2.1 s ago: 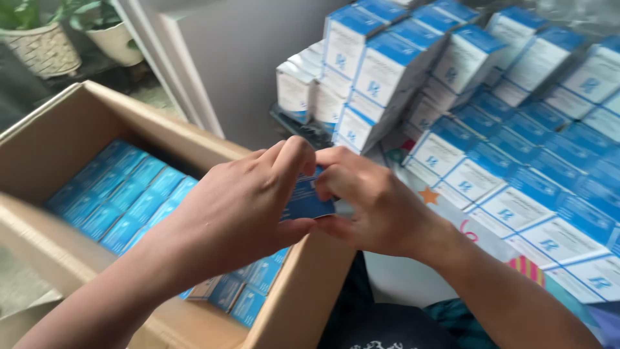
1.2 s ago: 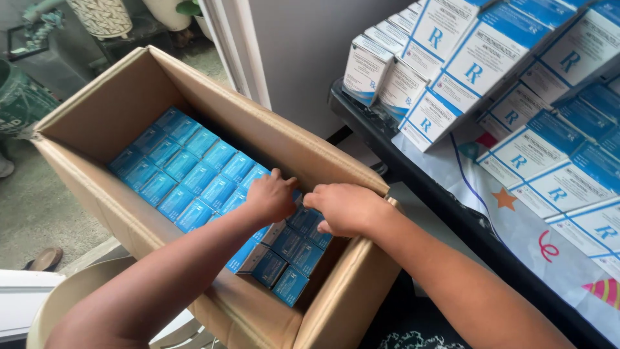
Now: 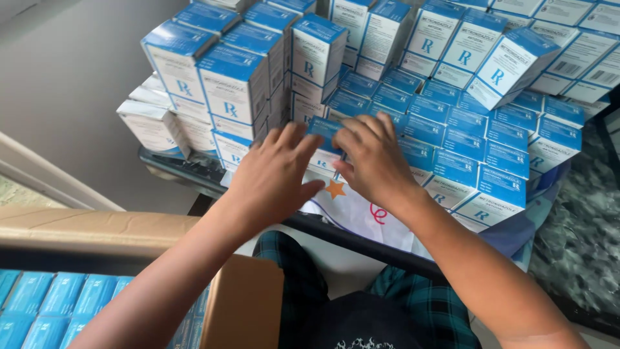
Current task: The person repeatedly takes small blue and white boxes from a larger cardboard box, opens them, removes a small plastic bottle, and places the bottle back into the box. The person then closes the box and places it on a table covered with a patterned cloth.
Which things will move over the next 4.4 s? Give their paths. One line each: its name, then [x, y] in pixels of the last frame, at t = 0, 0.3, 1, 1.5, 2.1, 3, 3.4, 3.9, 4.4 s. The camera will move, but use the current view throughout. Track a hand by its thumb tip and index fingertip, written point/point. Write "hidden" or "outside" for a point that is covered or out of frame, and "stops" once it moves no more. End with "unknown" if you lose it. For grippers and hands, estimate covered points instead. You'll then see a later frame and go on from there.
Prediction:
small blue and white medicine box: [324, 151] [330, 162] [401, 123] [403, 113] [397, 116] [393, 115] [393, 120] [409, 111] [420, 95]
small clear plastic bottle: hidden hidden hidden hidden hidden hidden [401, 97] [432, 102] [447, 83]
left hand: [320, 186]/[317, 143] [336, 166]/[348, 122] [396, 107]/[408, 85] [394, 112]/[401, 78] [386, 62]/[400, 47] [401, 132]/[395, 66] [394, 131]/[396, 71] [404, 137]/[401, 88] [396, 123]/[414, 79]
right hand: [333, 166]/[339, 145] [340, 173]/[353, 154] [424, 124]/[428, 89] [416, 122]/[419, 71] [423, 125]/[436, 41] [427, 118]/[440, 68] [425, 121]/[429, 83] [420, 114]/[432, 88] [434, 86]/[454, 66]

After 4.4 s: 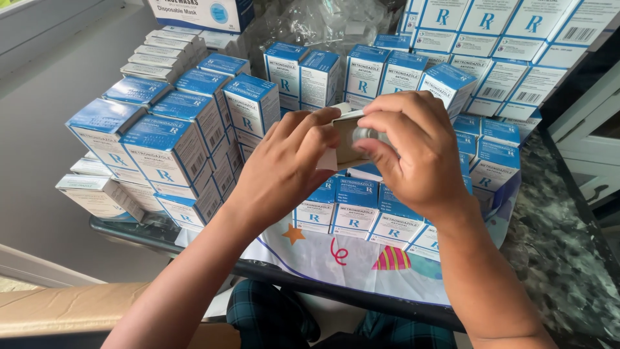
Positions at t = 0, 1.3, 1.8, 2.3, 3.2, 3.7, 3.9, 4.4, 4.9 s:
small blue and white medicine box: [351, 145] [338, 130] [339, 126] [348, 145] [343, 139] [338, 141] stops
small clear plastic bottle: [362, 141] [381, 159] [375, 158] [376, 107] [368, 128] [345, 136] [340, 131] hidden hidden
left hand: [330, 175]/[332, 139] [346, 183]/[324, 103] [330, 154]/[330, 121] [323, 147]/[321, 127] [337, 169]/[327, 138] [332, 173]/[324, 140] [324, 161]/[305, 108] [323, 170]/[338, 146] [319, 162]/[315, 107]
right hand: [351, 143]/[366, 124] [420, 92]/[406, 109] [417, 95]/[400, 110] [448, 92]/[438, 90] [398, 115]/[418, 97] [353, 137]/[358, 126] [370, 124]/[383, 97] [356, 134]/[395, 54] [349, 150]/[347, 139]

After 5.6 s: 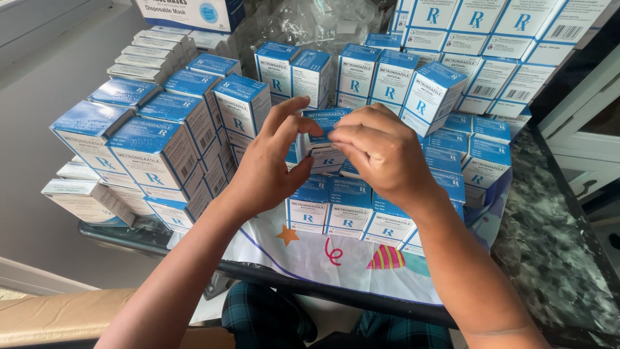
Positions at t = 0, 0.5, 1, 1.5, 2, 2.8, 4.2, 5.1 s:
small blue and white medicine box: [325, 142] [328, 142] [325, 139] [312, 145] outside outside hidden hidden
small blue and white medicine box: [308, 207] [308, 207] [308, 207] [308, 207] [308, 207] [308, 207] [308, 207] [306, 193]
left hand: [308, 163]/[315, 132] [312, 161]/[307, 144] [317, 160]/[314, 150] [310, 175]/[298, 157] outside/[66, 334] outside [199, 305]/[195, 297] [301, 205]/[303, 165]
right hand: [338, 144]/[334, 137] [344, 156]/[352, 133] [344, 153]/[347, 148] [327, 170]/[335, 155] outside/[118, 338] outside [246, 271]/[233, 255] [317, 206]/[314, 186]

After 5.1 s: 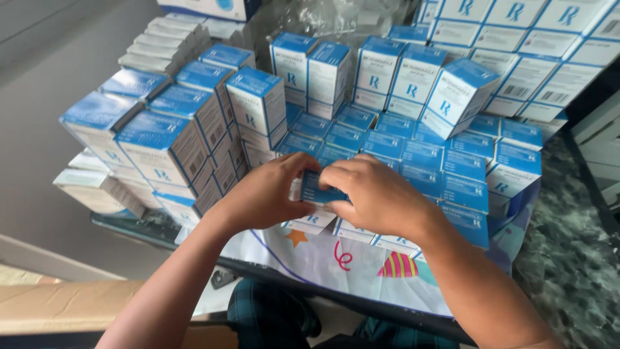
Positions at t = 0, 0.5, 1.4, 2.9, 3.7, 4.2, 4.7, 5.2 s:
small blue and white medicine box: [318, 198] [340, 162] [363, 163] [365, 166] [361, 158] [358, 154] [338, 150] [344, 148]
small clear plastic bottle: hidden hidden hidden [372, 170] [370, 159] [377, 151] [353, 149] [398, 159]
folded white paper leaflet: hidden hidden hidden hidden hidden [349, 135] [358, 128] [367, 121]
left hand: [313, 211]/[317, 167] [338, 176]/[321, 119] [356, 174]/[322, 105] [358, 200]/[336, 141] [346, 190]/[358, 130] [350, 188]/[340, 116] [340, 182]/[340, 125] [346, 177]/[335, 122]
right hand: [330, 212]/[327, 191] [353, 168]/[352, 142] [377, 136]/[379, 119] [371, 181]/[377, 136] [360, 177]/[368, 149] [378, 142]/[386, 125] [385, 132]/[390, 110] [454, 93]/[433, 121]

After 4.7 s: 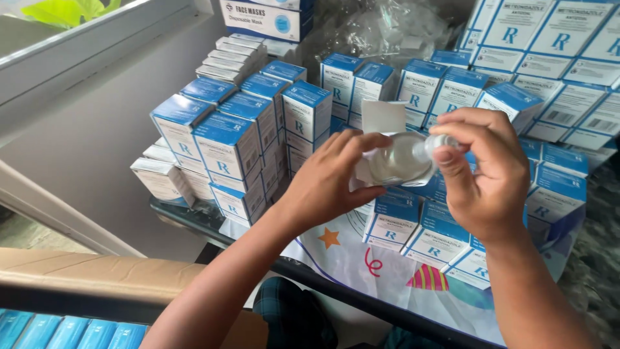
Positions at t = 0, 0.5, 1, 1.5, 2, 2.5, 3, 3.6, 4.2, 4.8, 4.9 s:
small blue and white medicine box: [383, 163] [389, 162] [395, 161] [399, 167] [401, 177] [413, 186] [434, 191] [441, 184] stops
small clear plastic bottle: [402, 159] [436, 175] [450, 175] [452, 173] [448, 153] [440, 168] [435, 179] [436, 171] [436, 162] stops
folded white paper leaflet: [402, 146] [411, 140] [421, 134] [424, 137] [423, 135] [421, 133] [486, 103] [467, 149] [479, 116] [443, 143] [444, 143]
left hand: [379, 194]/[386, 142] [385, 190]/[382, 138] [385, 191]/[385, 138] [394, 198]/[395, 151] [395, 202]/[381, 142] [407, 209]/[406, 152] [431, 211]/[414, 145] [442, 108]/[472, 88] [425, 75]/[468, 75] [428, 149]/[430, 141] [428, 149]/[428, 142]
right hand: [430, 148]/[435, 131] [496, 121]/[474, 145] [516, 119]/[494, 145] [527, 123]/[505, 151] [523, 160]/[518, 133] [407, 177]/[430, 156] [469, 171]/[483, 121] [516, 160]/[519, 160] [569, 139]/[570, 124] [469, 162]/[457, 159] [472, 162]/[459, 159]

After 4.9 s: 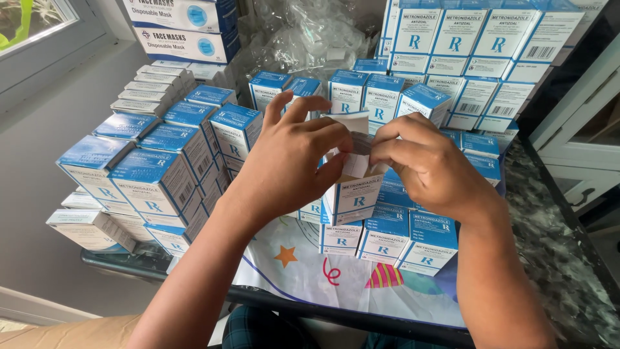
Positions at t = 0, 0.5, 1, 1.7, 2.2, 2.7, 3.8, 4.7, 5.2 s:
folded white paper leaflet: [358, 149] [359, 154] [356, 162] [365, 166] hidden hidden hidden hidden hidden
left hand: [344, 157]/[343, 151] [345, 164]/[344, 157] [338, 169]/[338, 167] [338, 163]/[322, 131] [343, 183]/[341, 174] [337, 184]/[341, 163] [338, 179]/[340, 171] [344, 189]/[344, 182] [342, 190]/[337, 184]
right hand: [388, 162]/[375, 162] [378, 163]/[374, 155] [371, 177]/[371, 171] [391, 146]/[390, 116] [361, 156]/[375, 90] [374, 173]/[368, 161] [380, 173]/[380, 166] [373, 192]/[375, 172] [376, 188]/[389, 175]

